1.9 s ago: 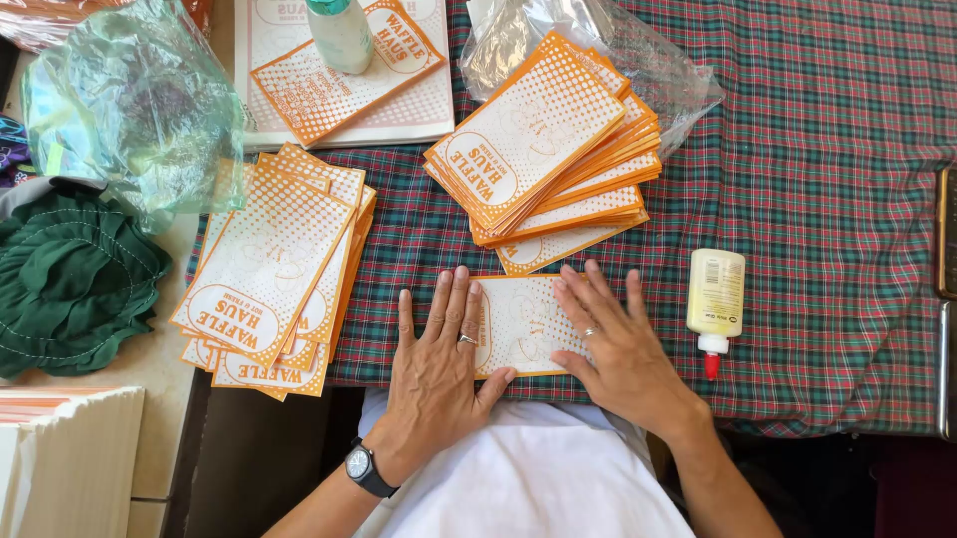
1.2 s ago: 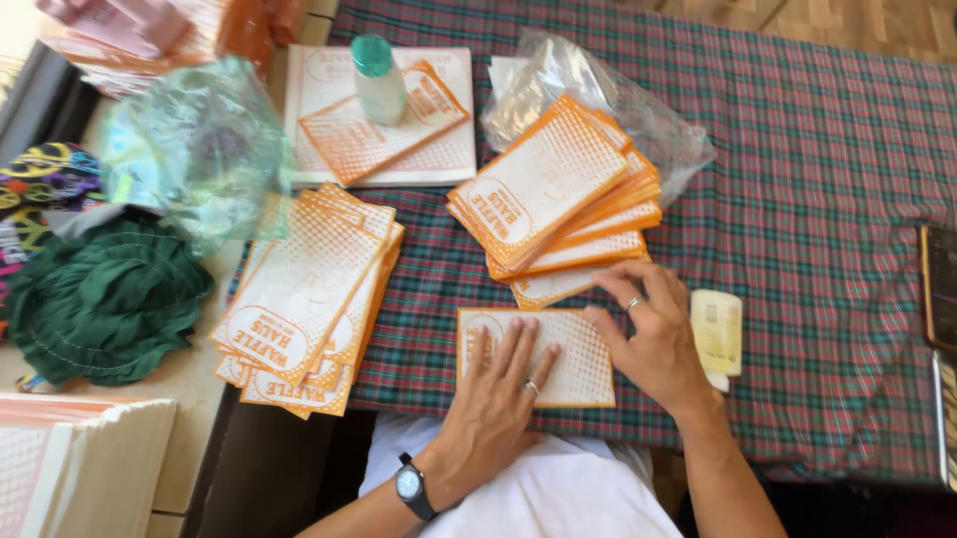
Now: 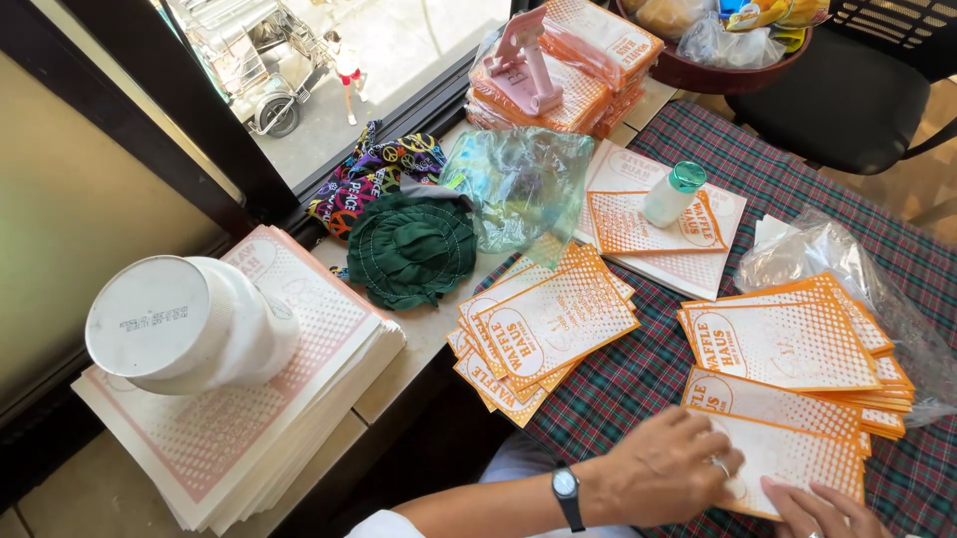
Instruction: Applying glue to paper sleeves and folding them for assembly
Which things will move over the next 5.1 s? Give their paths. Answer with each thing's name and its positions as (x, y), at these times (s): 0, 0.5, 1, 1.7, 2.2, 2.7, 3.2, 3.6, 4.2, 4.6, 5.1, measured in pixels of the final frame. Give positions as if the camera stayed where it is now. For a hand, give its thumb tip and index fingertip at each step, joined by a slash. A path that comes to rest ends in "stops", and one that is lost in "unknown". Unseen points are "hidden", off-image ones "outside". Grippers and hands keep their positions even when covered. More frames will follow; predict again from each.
glue bottle with red nozzle: outside outside outside outside outside outside outside outside outside outside (760, 516)
orange and white paper sleeve: (778, 466) (773, 485) (744, 484) (755, 490) (726, 479) (712, 466) (723, 458) (729, 459) (725, 462) (723, 464) (741, 458)
left hand: (733, 484)/(728, 459) (717, 525)/(703, 519) (700, 484)/(697, 481) (748, 523)/(779, 514) (713, 525)/(750, 515) (750, 534)/(760, 476) outside/(769, 467) outside/(773, 466) outside/(768, 464) (737, 529)/(772, 477) (759, 470)/(755, 484)

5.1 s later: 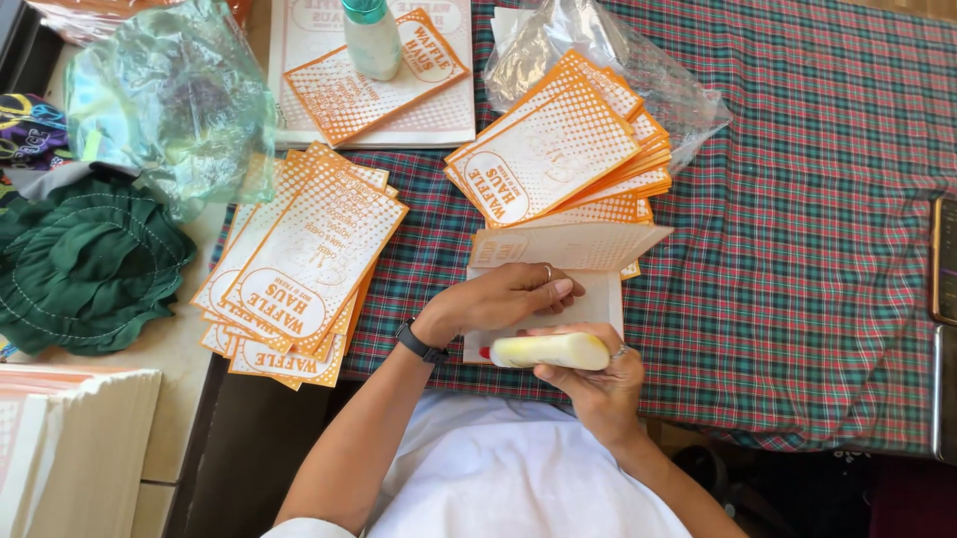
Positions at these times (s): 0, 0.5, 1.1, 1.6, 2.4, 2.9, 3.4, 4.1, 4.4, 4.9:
glue bottle with red nozzle: (549, 351) (720, 307) (731, 317) stops
orange and white paper sleeve: (553, 284) (550, 306) (545, 316) (547, 310) (549, 307) (548, 308) (535, 310) (553, 310) (551, 309) (539, 353)
left hand: (569, 287)/(579, 296) (551, 406)/(556, 406) (493, 370)/(501, 356) (491, 358)/(504, 334) (486, 352)/(500, 338) (504, 353)/(502, 338) (605, 322)/(601, 281) (599, 347)/(553, 255) (539, 357)/(477, 249) (531, 394)/(559, 333)
right hand: (534, 369)/(557, 338) (724, 304)/(731, 287) (612, 368)/(605, 356) (610, 363)/(602, 344) (608, 365)/(601, 347) (613, 357)/(614, 278) (617, 362)/(613, 276) (595, 354)/(610, 276) (594, 356)/(612, 275) (634, 263)/(653, 250)

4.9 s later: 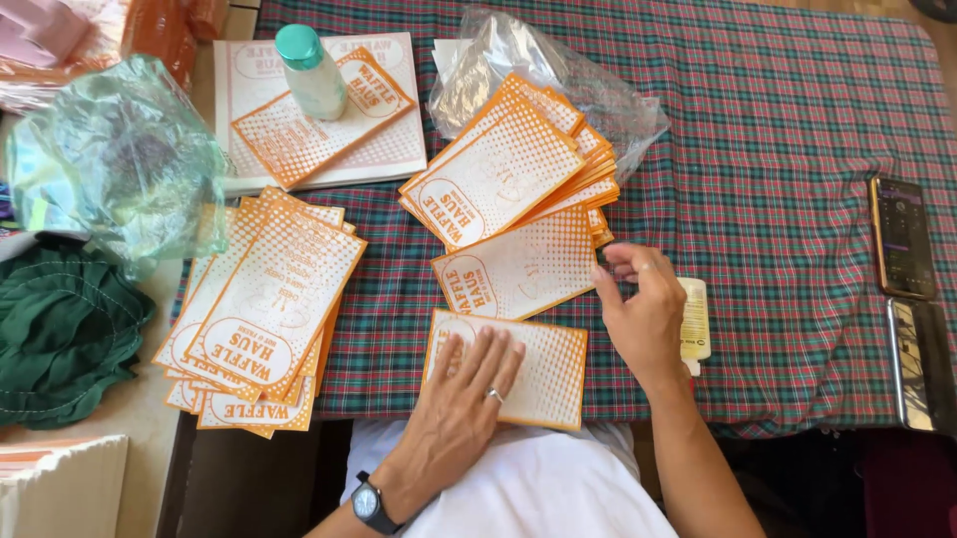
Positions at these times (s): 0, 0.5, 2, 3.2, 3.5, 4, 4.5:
glue bottle with red nozzle: (692, 321) (692, 321) (692, 321) (664, 293) (663, 284) (670, 331) (665, 356)
orange and white paper sleeve: (505, 369) (260, 273) (265, 289) stops
orange and white paper sleeve: (517, 266) (522, 306) (538, 319) (525, 298) stops
left hand: (503, 411)/(522, 348) (213, 325)/(223, 260) (572, 365)/(546, 370) (568, 358)/(560, 278) (569, 357)/(560, 279) (569, 358)/(558, 279) (558, 341)/(558, 289)
right hand: (589, 271)/(605, 256) (592, 313)/(602, 300) (593, 334)/(606, 312) (646, 308)/(674, 290) (644, 294)/(674, 283) (657, 342)/(681, 325) (652, 373)/(678, 354)

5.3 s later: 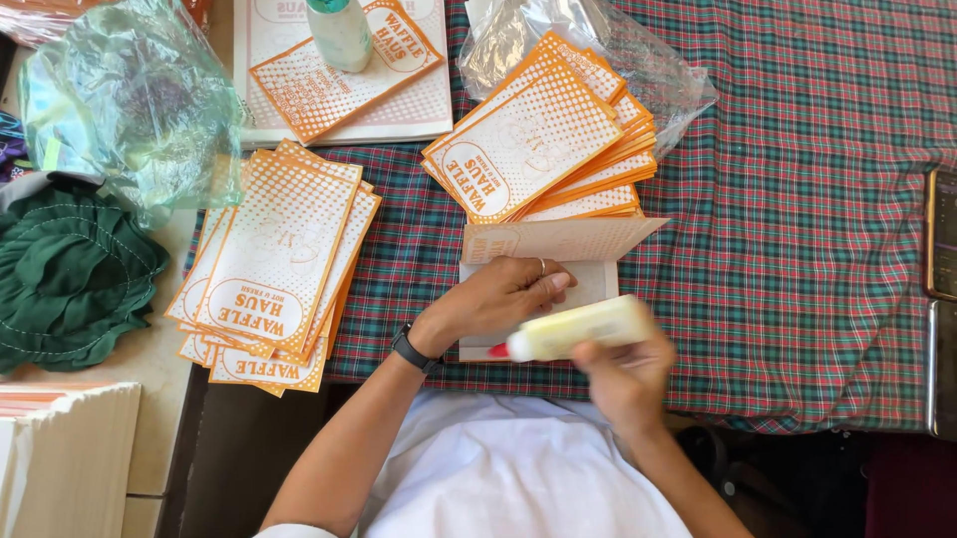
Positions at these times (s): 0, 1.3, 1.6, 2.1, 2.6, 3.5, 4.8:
glue bottle with red nozzle: (579, 329) (735, 301) stops
orange and white paper sleeve: (546, 273) (540, 306) (540, 304) (542, 305) (542, 304) (535, 306) (278, 250)
orange and white paper sleeve: (523, 138) (523, 138) (523, 138) (523, 138) (523, 138) (523, 138) (552, 300)
left hand: (566, 283)/(559, 301) (492, 357)/(499, 338) (489, 355)/(498, 337) (492, 365)/(497, 346) (554, 339)/(545, 332) (487, 306)/(455, 258) (534, 350)/(534, 303)
right hand: (586, 344)/(602, 318) (611, 358)/(603, 342) (611, 356)/(602, 339) (609, 347)/(607, 338) (606, 350)/(609, 265) (607, 301)/(617, 260) (658, 329)/(640, 292)

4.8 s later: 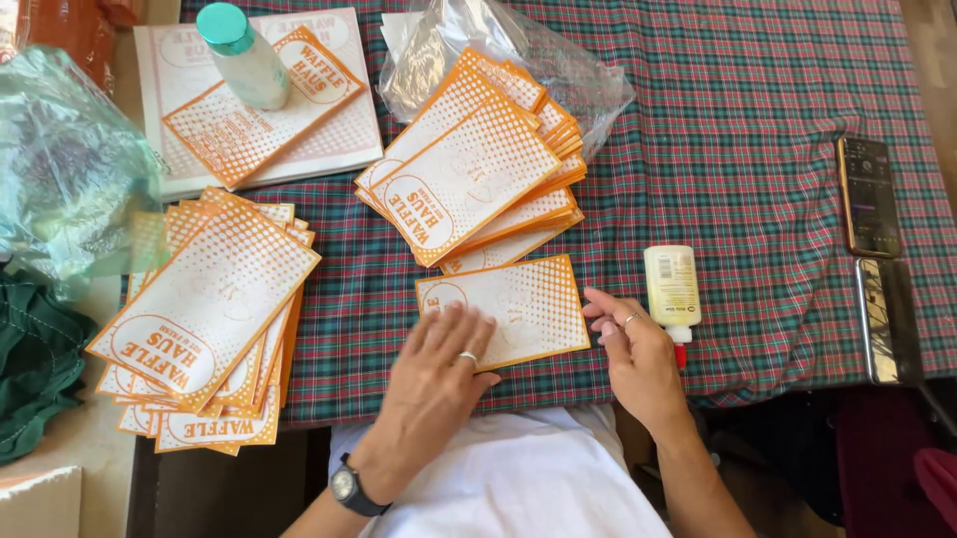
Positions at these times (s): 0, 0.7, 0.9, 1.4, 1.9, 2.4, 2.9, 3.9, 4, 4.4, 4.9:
glue bottle with red nozzle: (673, 291) (673, 291) (667, 286) (672, 270) (637, 268) (652, 309) (664, 331) (580, 320) (650, 289) (669, 294) (672, 293)
orange and white paper sleeve: (504, 311) (500, 307) (502, 304) (500, 295) (503, 291) (502, 293) (502, 297) (501, 300) (500, 305) (504, 314) (500, 314)
left hand: (490, 364)/(483, 318) (570, 389)/(567, 360) (553, 310)/(531, 300) (552, 337)/(528, 263) (558, 355)/(534, 257) (556, 368)/(531, 260) (548, 345)/(525, 263) (521, 302)/(507, 309) (524, 320)/(516, 285) (541, 414)/(543, 401) (468, 373)/(466, 377)
right hand: (609, 324)/(586, 290) (580, 321)/(552, 285) (651, 291)/(662, 246) (650, 284)/(682, 251) (625, 279)/(653, 263) (637, 323)/(659, 305) (654, 349)/(685, 328) (590, 334)/(608, 290) (660, 296)/(660, 273) (683, 291)/(695, 281) (576, 359)/(568, 348)

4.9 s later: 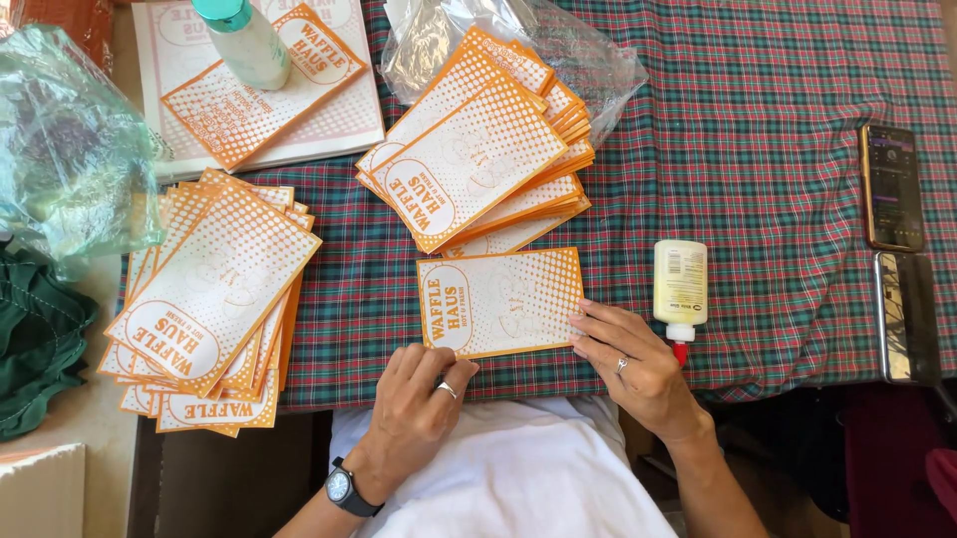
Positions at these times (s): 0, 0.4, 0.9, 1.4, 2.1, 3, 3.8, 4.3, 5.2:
glue bottle with red nozzle: (680, 288) (680, 288) (680, 288) (680, 288) (680, 288) (680, 288) (680, 288) (680, 288) (645, 278)
orange and white paper sleeve: (502, 302) (502, 299) (503, 298) (503, 299) (497, 301) (219, 291) (198, 285) stops
orange and white paper sleeve: (473, 161) (473, 161) (473, 161) (473, 161) (473, 161) (509, 294) (511, 293) (494, 290) (492, 291)
left hand: (468, 361)/(465, 365) (466, 356)/(474, 336) (463, 351)/(471, 342) (524, 330)/(524, 318) (415, 294)/(404, 261) (172, 341)/(189, 269) (515, 362)/(504, 317) (551, 327)/(536, 328) (546, 317)/(521, 252)
right hand: (580, 349)/(571, 338) (576, 346)/(570, 334) (576, 340)/(571, 330) (576, 337)/(567, 253) (575, 337)/(566, 259) (541, 323)/(516, 302) (611, 328)/(603, 298) (635, 282)/(637, 251) (636, 290)/(664, 262)

